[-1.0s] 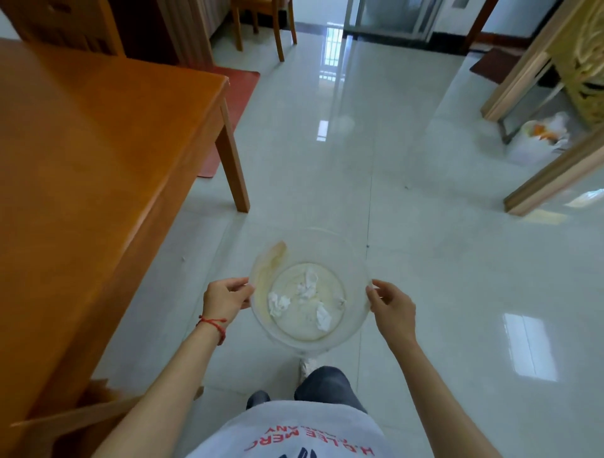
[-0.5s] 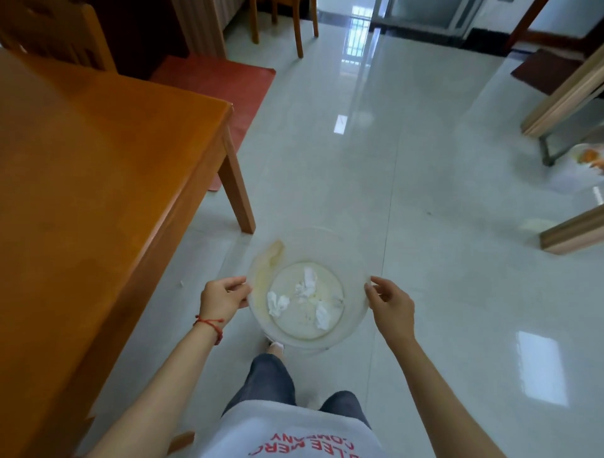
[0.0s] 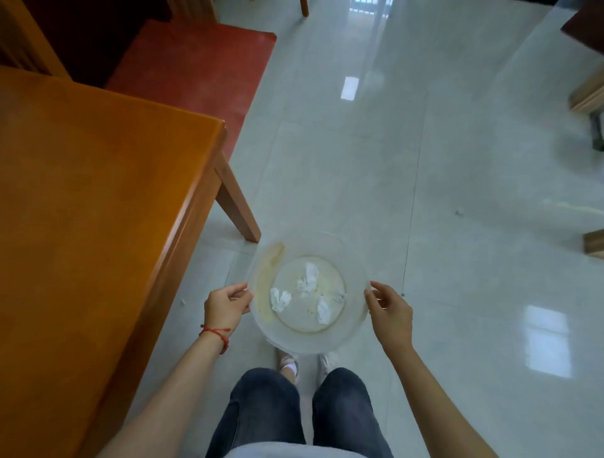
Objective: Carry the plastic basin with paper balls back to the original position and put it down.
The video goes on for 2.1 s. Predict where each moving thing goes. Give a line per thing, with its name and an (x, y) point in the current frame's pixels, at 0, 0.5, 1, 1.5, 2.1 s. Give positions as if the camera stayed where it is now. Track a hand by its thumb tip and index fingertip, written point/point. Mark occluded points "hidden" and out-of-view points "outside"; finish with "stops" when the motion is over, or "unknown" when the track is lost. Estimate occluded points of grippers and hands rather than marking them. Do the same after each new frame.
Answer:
translucent plastic basin with paper balls: (310, 292) (299, 264) (291, 260) stops
left hand: (252, 292)/(244, 282) (261, 270)/(254, 265) (262, 265)/(257, 263) (263, 263)/(259, 260) (264, 268)/(258, 261)
right hand: (368, 287)/(368, 281) (338, 258)/(338, 255) (320, 255)/(321, 253) (316, 256)/(317, 253) (313, 260)/(317, 256)

